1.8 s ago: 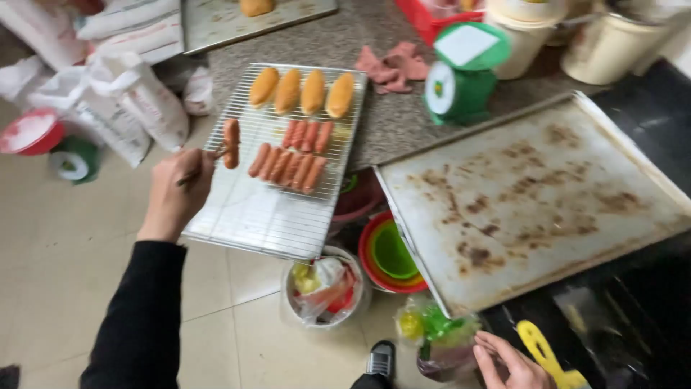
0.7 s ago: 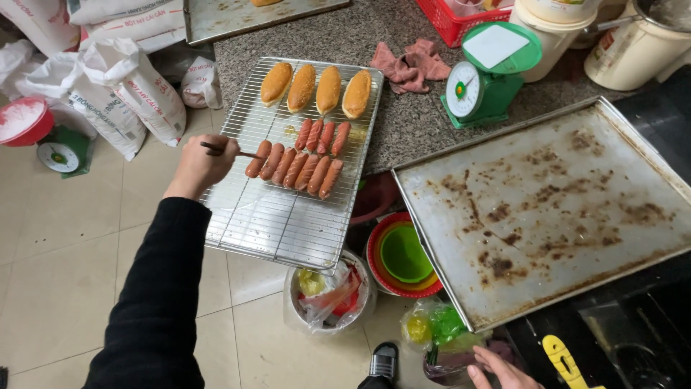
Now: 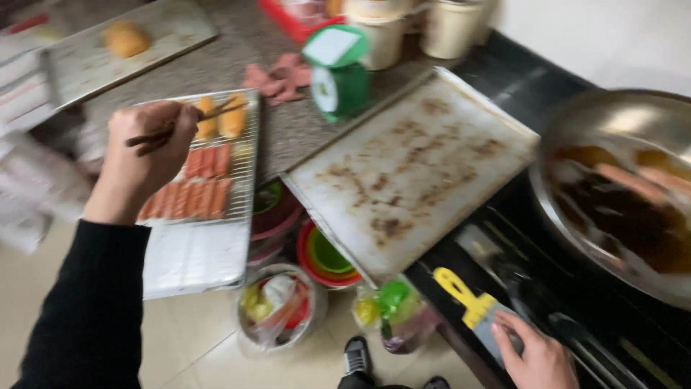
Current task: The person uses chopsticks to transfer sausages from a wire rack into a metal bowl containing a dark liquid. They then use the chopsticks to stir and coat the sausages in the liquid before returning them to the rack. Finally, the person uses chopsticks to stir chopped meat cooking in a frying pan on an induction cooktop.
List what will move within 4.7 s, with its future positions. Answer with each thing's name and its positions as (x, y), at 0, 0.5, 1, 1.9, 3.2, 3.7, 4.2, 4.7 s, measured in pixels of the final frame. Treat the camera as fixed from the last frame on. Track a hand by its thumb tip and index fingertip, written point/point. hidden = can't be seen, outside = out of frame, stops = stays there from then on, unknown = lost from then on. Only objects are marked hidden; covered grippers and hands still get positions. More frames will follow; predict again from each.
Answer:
pair of wooden chopsticks: (181, 125) (649, 153) outside outside outside outside outside outside
scored pink sausage: hidden (588, 251) (588, 251) (588, 251) (588, 251) (588, 244) (597, 237) (623, 227)
scored pink sausage: (665, 182) (665, 182) (665, 182) (686, 171) (636, 163) stops
left hand: (189, 109)/(180, 142) outside/(648, 164) outside outside outside outside/(680, 254) outside/(671, 225) outside/(666, 219)
right hand: (498, 331)/(498, 312) (556, 351)/(581, 337) (543, 348)/(566, 336) (542, 347)/(564, 338) (548, 346)/(570, 335) stops

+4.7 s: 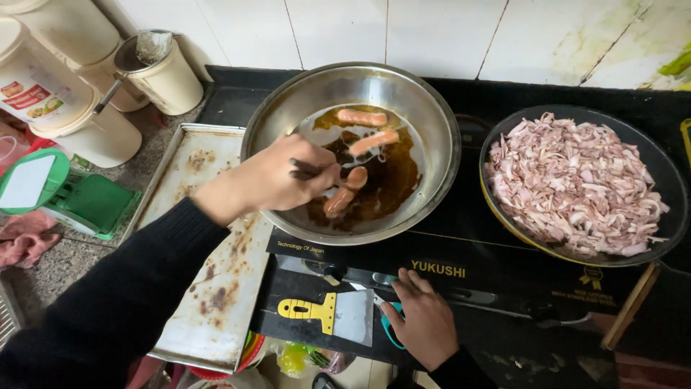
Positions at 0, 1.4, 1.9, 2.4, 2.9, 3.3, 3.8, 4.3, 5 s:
pair of wooden chopsticks: (326, 169) (234, 218) (238, 221) (219, 223) (221, 217) (236, 202) (235, 202) (234, 200) (239, 195)
scored pink sausage: (345, 191) (296, 158) (300, 161) (287, 162) (283, 156) (288, 149) (277, 150) (273, 151) (279, 142)
left hand: (336, 175)/(317, 197) (231, 212)/(249, 205) (235, 213)/(253, 206) (217, 216)/(237, 210) (214, 208)/(235, 203) (230, 197)/(245, 198) (235, 193)/(242, 202) (241, 193)/(234, 212) (236, 190)/(248, 190)
right hand: (382, 305)/(395, 281) (405, 308)/(408, 288) (538, 322)/(555, 326) (535, 315)/(560, 324) (483, 307)/(488, 304) (437, 298)/(437, 297) (421, 308)/(419, 306) (414, 308)/(412, 305) (411, 293)/(410, 290)

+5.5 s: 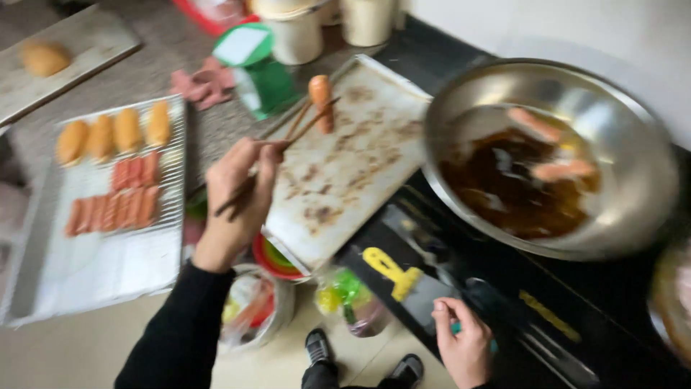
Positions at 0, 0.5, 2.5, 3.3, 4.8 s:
pair of wooden chopsticks: (274, 155) outside (6, 124) (538, 134) (543, 135)
scored pink sausage: (322, 104) (6, 218) hidden hidden hidden
scored pink sausage: (534, 124) (534, 124) (534, 124) (534, 124) (566, 124)
left hand: (271, 148)/(286, 148) outside (5, 111)/(19, 135) (571, 142)/(532, 133) (536, 142)/(538, 136)
right hand: (441, 306)/(438, 302) (327, 271)/(328, 269) unknown

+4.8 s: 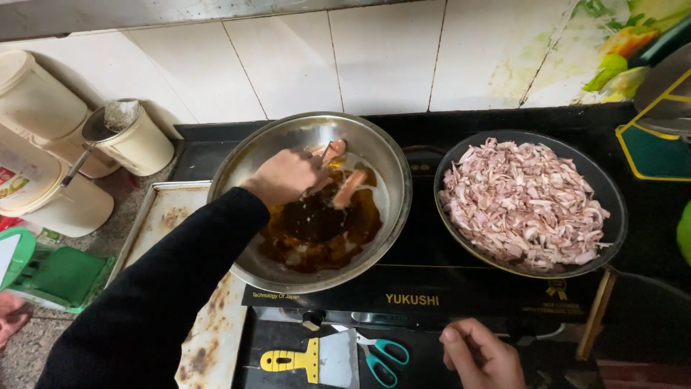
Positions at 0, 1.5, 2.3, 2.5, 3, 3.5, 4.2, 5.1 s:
pair of wooden chopsticks: (321, 171) (328, 163) (303, 172) (282, 190) (244, 241) (235, 263) (226, 267) (226, 264)
scored pink sausage: (330, 152) (339, 142) (321, 135) (302, 147) (260, 190) (245, 210) (240, 217) (230, 206)
left hand: (320, 179)/(319, 173) (335, 183)/(374, 187) (309, 185)/(306, 181) (292, 203)/(288, 191) (261, 253)/(254, 240) (249, 270)/(241, 260) (240, 275)/(233, 265) (245, 272)/(235, 259)
right hand: (449, 330)/(443, 344) (448, 338)/(444, 356) (431, 339)/(428, 353) (423, 336)/(421, 351) (412, 334)/(413, 348) (411, 332)/(412, 346) (407, 335)/(408, 349) (406, 336)/(408, 350)

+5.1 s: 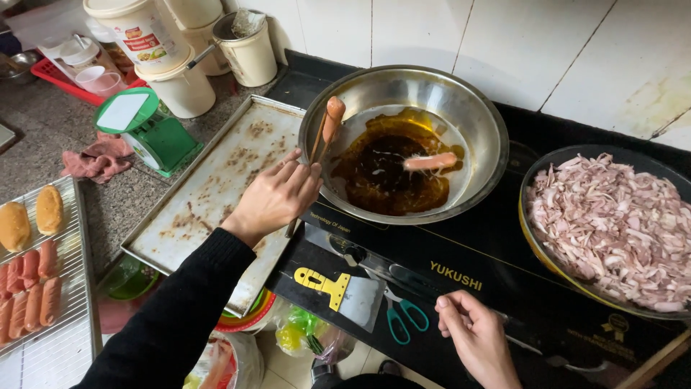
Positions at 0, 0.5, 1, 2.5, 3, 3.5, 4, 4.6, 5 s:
pair of wooden chopsticks: (310, 170) (312, 167) (313, 164) (332, 108) (337, 101) (353, 103) (347, 120) (319, 159) (316, 170)
scored pink sausage: (333, 119) (332, 116) (329, 117) (351, 141) (355, 141) (360, 139) (363, 131) (347, 102) (337, 111)
left hand: (323, 183)/(318, 168) (324, 183)/(320, 169) (323, 183)/(320, 169) (340, 94)/(320, 115) (345, 90)/(331, 118) (357, 99)/(345, 109) (352, 113)/(334, 131) (322, 166)/(325, 159) (318, 184)/(318, 173)
right hand: (441, 302)/(436, 316) (443, 303)/(437, 316) (441, 303)/(437, 316) (457, 323)/(449, 335) (455, 323)/(447, 333) (457, 324)/(449, 339) (449, 319)/(443, 332) (437, 315)/(433, 331) (434, 314)/(429, 331)

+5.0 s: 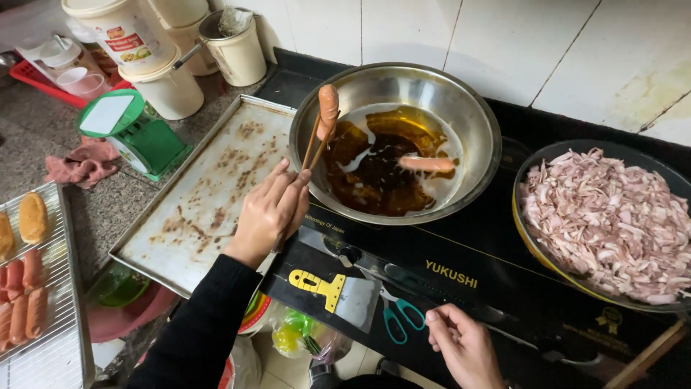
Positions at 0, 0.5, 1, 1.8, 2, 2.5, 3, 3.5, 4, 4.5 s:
pair of wooden chopsticks: (307, 173) (302, 173) (301, 173) (302, 173) (301, 173) (297, 177) (301, 175) (299, 173) (239, 165) outside
scored pink sausage: (327, 112) (323, 112) (321, 114) (322, 114) (322, 114) (315, 124) (322, 126) (321, 117) (241, 83) outside
left hand: (309, 188)/(309, 177) (304, 187)/(306, 176) (304, 187)/(305, 176) (303, 188)/(305, 177) (303, 188)/(305, 177) (303, 185)/(303, 176) (303, 184)/(304, 179) (299, 180)/(302, 171) (230, 183)/(237, 168) outside
right hand: (430, 315)/(425, 332) (430, 315)/(426, 332) (429, 312)/(425, 328) (429, 312)/(425, 327) (429, 312)/(425, 328) (427, 312)/(423, 328) (426, 312)/(422, 328) (425, 310)/(422, 327) (406, 306)/(404, 317) (290, 319)/(294, 330)

